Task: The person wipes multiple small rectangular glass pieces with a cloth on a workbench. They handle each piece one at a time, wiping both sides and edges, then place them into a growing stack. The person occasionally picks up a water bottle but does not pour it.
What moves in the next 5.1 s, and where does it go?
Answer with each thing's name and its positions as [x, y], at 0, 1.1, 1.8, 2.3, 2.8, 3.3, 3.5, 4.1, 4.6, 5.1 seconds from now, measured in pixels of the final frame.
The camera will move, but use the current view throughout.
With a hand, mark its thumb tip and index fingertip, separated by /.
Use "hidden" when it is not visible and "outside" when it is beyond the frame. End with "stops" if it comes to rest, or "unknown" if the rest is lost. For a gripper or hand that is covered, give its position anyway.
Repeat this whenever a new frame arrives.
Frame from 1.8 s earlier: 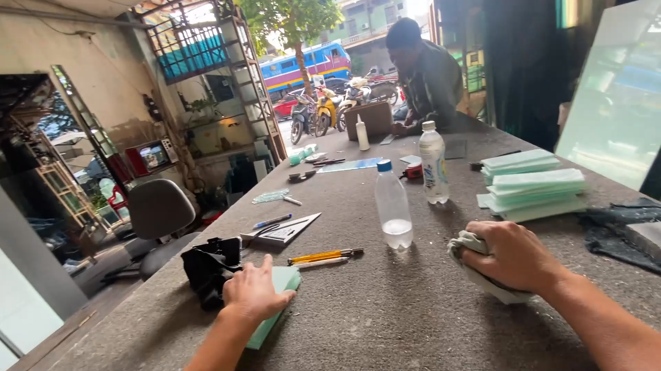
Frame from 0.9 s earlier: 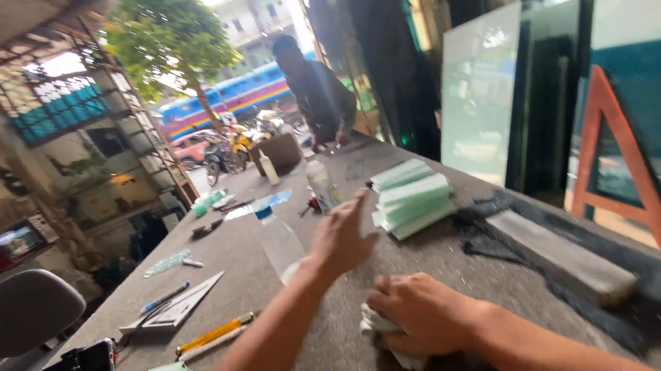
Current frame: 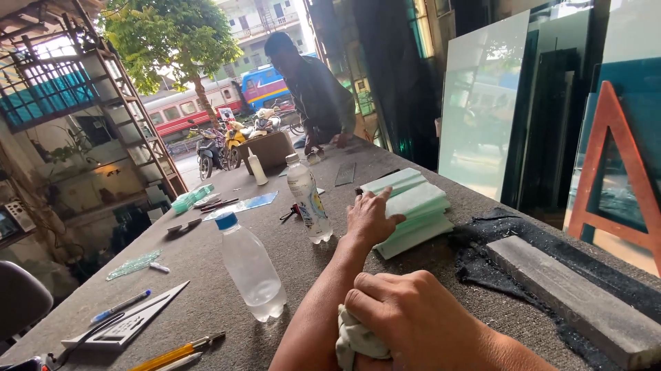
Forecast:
grey wiping cloth: [357, 338] [407, 300] [356, 321] [324, 328] [355, 332] [379, 332] outside [290, 361] outside [348, 336]
small rectangular frosted glass piece: [411, 199] [328, 352] [334, 347] [320, 358] [331, 350] [338, 348] [337, 348] [335, 350] [332, 351] [325, 354]
left hand: [405, 217]/[389, 185] [261, 340]/[293, 346] [302, 361]/[309, 344] [233, 332]/[302, 345] [230, 328]/[305, 344] [241, 324]/[307, 341] [251, 321]/[308, 332] [234, 326]/[300, 332] [224, 335]/[290, 340] [234, 330]/[297, 350]
right hand: [345, 358]/[361, 318] [401, 295]/[409, 267] [343, 320]/[362, 305] [320, 332]/[332, 316] [346, 329]/[357, 312] [368, 322]/[383, 305] outside/[286, 355] [273, 362]/[283, 337] outside/[265, 360] [331, 314]/[351, 315]

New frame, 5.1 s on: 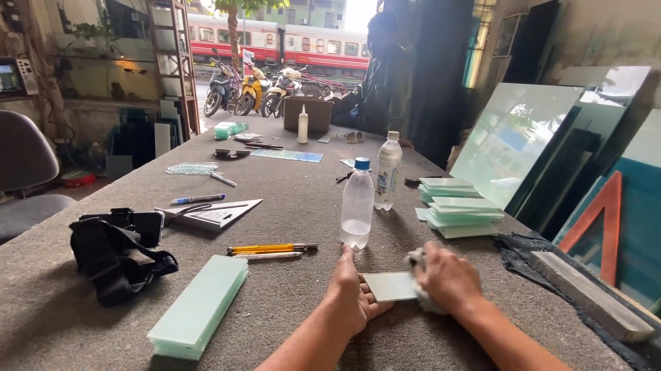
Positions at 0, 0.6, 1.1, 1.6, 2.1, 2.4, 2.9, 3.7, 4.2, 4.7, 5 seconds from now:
grey wiping cloth: [421, 278] [377, 283] [450, 271] [493, 241] [473, 242] [431, 284] [500, 242] [390, 268] [389, 283] [391, 272] [435, 288]
small rectangular frosted glass piece: [401, 285] [415, 288] [433, 281] [445, 278] [444, 275] [446, 268] [418, 270] [405, 287] [421, 285] [410, 290] [413, 286]
left hand: [343, 245]/[378, 277] [343, 244]/[376, 267] [378, 259]/[378, 258] [428, 293]/[405, 275] [426, 286]/[413, 254] [407, 283]/[411, 275] [382, 263]/[391, 259] [369, 242]/[375, 263] [376, 267]/[386, 271] [373, 271]/[382, 264] [381, 269]/[385, 269]
right hand: [414, 260]/[426, 265] [375, 282]/[378, 261] [437, 256]/[441, 247] [510, 219]/[512, 224] [490, 218]/[489, 229] [418, 263]/[421, 255] [520, 220]/[513, 239] [392, 274]/[398, 262] [382, 275]/[395, 271] [387, 271]/[400, 273] [424, 272]/[435, 267]

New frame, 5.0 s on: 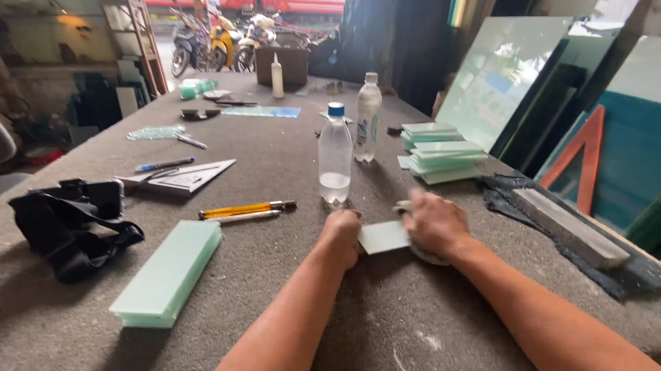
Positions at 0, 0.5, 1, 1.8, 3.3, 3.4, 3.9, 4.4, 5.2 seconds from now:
grey wiping cloth: [415, 235] [381, 220] [374, 230] [362, 225] [426, 207] [432, 203] [408, 230] [382, 222] [408, 245]
small rectangular frosted glass piece: [395, 235] [386, 237] [372, 241] [382, 237] [362, 213] [366, 225] [370, 240] [373, 248] [376, 252]
left hand: [361, 221]/[366, 221] [369, 211]/[370, 209] [358, 211]/[360, 206] [351, 223]/[358, 211] [364, 209]/[359, 210] [367, 217]/[362, 219] [360, 234]/[361, 223] [374, 232]/[374, 223] [378, 236]/[371, 227]
right hand: [404, 220]/[415, 214] [385, 228]/[390, 219] [371, 241]/[382, 227] [369, 231]/[370, 220] [418, 182]/[436, 170] [435, 177]/[452, 169] [398, 215]/[398, 205] [365, 226]/[366, 211] [386, 237]/[384, 219]

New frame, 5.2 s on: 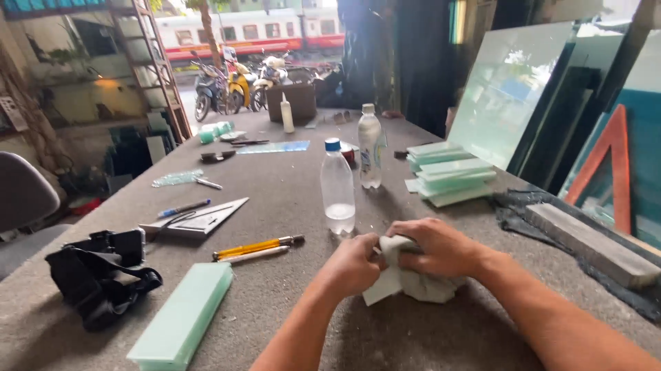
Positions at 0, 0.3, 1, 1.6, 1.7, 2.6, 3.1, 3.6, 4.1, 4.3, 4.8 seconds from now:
grey wiping cloth: [417, 272] [421, 268] [430, 224] [412, 230] [388, 254] [455, 207] [430, 212] [365, 242] [398, 309] [419, 241] [385, 245]
small rectangular frosted glass piece: [389, 280] [385, 265] [415, 252] [379, 243] [380, 249] [391, 255] [372, 249] [376, 265] [365, 257] [367, 254] [371, 251]
left hand: [389, 263]/[382, 255] [378, 269]/[374, 255] [417, 288]/[400, 238] [352, 221]/[385, 235] [354, 225]/[385, 238] [372, 226]/[406, 251] [326, 225]/[379, 232] [336, 224]/[373, 231] [341, 237]/[371, 242] [329, 228]/[368, 224] [352, 219]/[369, 229]
right hand: [395, 265]/[391, 246] [400, 260]/[397, 246] [428, 193]/[424, 193] [407, 208]/[418, 203] [381, 239]/[389, 231] [469, 186]/[477, 181] [431, 219]/[430, 186] [384, 256]/[360, 249] [412, 302]/[383, 315] [420, 234]/[402, 235] [361, 240]/[367, 247]

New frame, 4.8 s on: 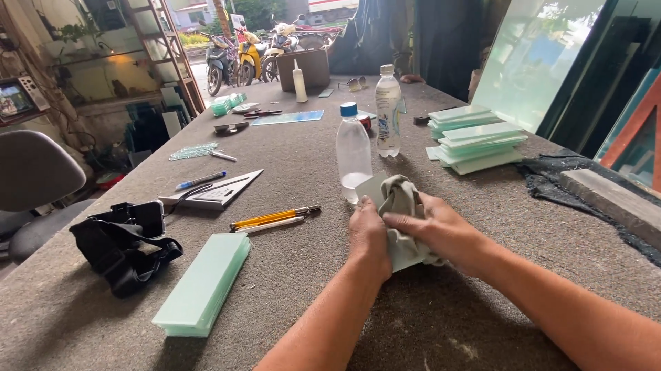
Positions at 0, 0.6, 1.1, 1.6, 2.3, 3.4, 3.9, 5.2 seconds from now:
grey wiping cloth: [405, 216] [429, 196] [400, 216] [412, 293] [399, 250] [437, 196] [463, 180] [450, 180]
small rectangular frosted glass piece: [390, 223] [368, 220] [404, 246] [391, 232] [389, 236] [410, 235] [410, 217] [395, 211]
left hand: [370, 190]/[387, 200] [344, 186]/[387, 193] [381, 180]/[416, 194] [366, 195]/[413, 211] [349, 188]/[401, 198] [422, 218]/[421, 216] [394, 201]/[410, 212] [395, 179]/[423, 206]
right hand: [380, 211]/[386, 219] [427, 163]/[413, 193] [385, 198]/[394, 203] [390, 279]/[388, 271] [383, 238]/[385, 232] [407, 181]/[417, 172] [461, 145]/[464, 153] [454, 155]/[453, 150]

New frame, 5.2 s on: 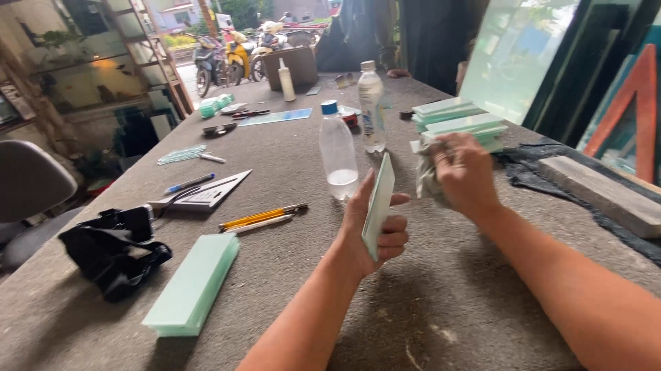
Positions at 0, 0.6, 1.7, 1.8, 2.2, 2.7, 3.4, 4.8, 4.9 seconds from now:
grey wiping cloth: [431, 173] [404, 192] [433, 184] [432, 188] [400, 194] [417, 179] [397, 194] [408, 200] [408, 201]
small rectangular frosted glass piece: [378, 205] [376, 218] [378, 221] [375, 217] [378, 220] [403, 232] [374, 213] [188, 271] [192, 273]
left hand: [376, 174]/[405, 199] [340, 187]/[385, 187] [349, 184]/[395, 195] [355, 185]/[393, 192] [363, 185]/[390, 193] [413, 206]/[414, 213] [359, 175]/[392, 192] [223, 257]/[186, 245] [226, 260]/[185, 251]
right hand: [434, 148]/[433, 144] [400, 169]/[397, 163] [424, 167]/[426, 157] [422, 169]/[423, 159] [398, 173]/[386, 160] [401, 155]/[407, 161] [398, 180]/[395, 159] [404, 188]/[397, 171] [402, 188]/[398, 172]

